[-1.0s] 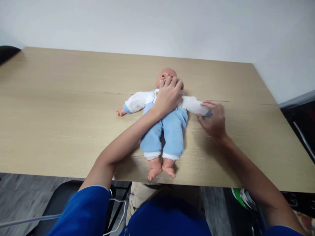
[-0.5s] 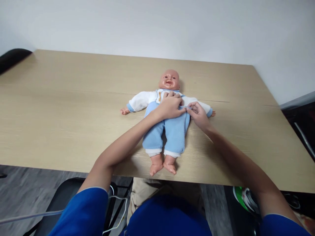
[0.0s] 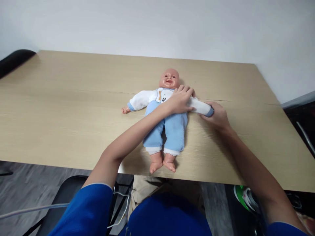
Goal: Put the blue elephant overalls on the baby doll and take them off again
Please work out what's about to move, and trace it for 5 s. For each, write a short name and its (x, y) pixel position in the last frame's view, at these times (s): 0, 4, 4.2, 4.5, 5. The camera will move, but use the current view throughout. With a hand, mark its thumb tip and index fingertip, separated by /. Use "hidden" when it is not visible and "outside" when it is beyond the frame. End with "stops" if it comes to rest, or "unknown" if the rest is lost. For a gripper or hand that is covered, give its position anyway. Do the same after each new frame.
baby doll in white top: (168, 115) (152, 96) (156, 96) (162, 98) (171, 108)
blue elephant overalls: (168, 123) (148, 109) (152, 109) (160, 112) (170, 121)
left hand: (190, 108)/(192, 97) (145, 64)/(152, 68) (151, 65)/(158, 69) (164, 63)/(167, 68) (189, 82)/(185, 78)
right hand: (199, 113)/(203, 104) (191, 126)/(191, 127) (191, 124)/(191, 125) (189, 124)/(191, 125) (199, 115)/(197, 112)

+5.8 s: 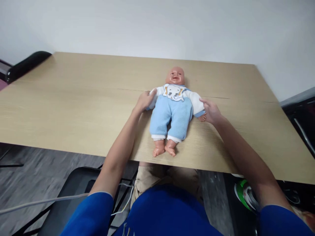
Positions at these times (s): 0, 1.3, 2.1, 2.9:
baby doll in white top: (173, 105) (164, 212) (168, 213) (164, 207)
blue elephant overalls: (172, 112) (186, 193) (185, 201) (188, 203)
right hand: (195, 99)/(194, 103) outside/(161, 217) outside (154, 184)/(156, 181)

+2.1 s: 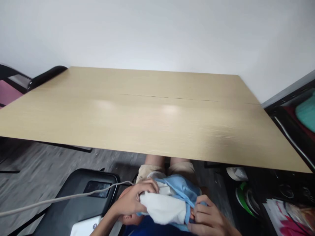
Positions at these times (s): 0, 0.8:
blue elephant overalls: (181, 190) (185, 199)
right hand: (191, 224)/(184, 227) (153, 181)/(154, 178)

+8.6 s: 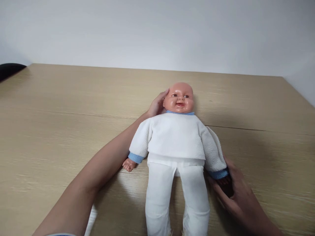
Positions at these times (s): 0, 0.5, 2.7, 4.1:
baby doll in white top: (176, 154) (177, 155) (181, 168) (181, 168)
left hand: (171, 85)/(183, 91) (171, 86)/(183, 92) outside unknown
right hand: (210, 178)/(213, 158) (210, 178)/(213, 158) outside unknown

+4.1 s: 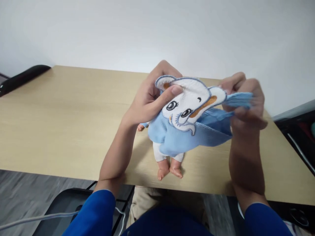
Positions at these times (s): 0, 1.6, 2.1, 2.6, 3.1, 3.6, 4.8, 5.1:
blue elephant overalls: (187, 121) (187, 125) (188, 123) (190, 121) (186, 139) (175, 158) (171, 157) (171, 156)
left hand: (183, 86)/(180, 86) (172, 130)/(165, 121) unknown
right hand: (231, 114)/(238, 103) (189, 123)/(183, 115) unknown

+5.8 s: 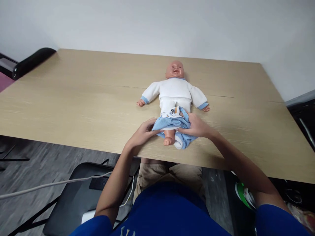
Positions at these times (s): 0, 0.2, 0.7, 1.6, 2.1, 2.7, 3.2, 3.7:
blue elephant overalls: (175, 127) (176, 129) (179, 131) (183, 128) stops
left hand: (164, 129)/(166, 126) (163, 132)/(162, 123) (188, 127)/(177, 119) (184, 126)/(189, 125) (176, 134)/(187, 125) (187, 127)/(192, 124) (186, 128)/(189, 126) (179, 135)/(182, 130)
right hand: (175, 129)/(173, 120) (180, 128)/(177, 121) (186, 126)/(182, 120) (195, 124)/(189, 123) (192, 132)/(187, 129) (190, 136)/(191, 137) (189, 131)/(192, 132) (194, 122)/(188, 130)

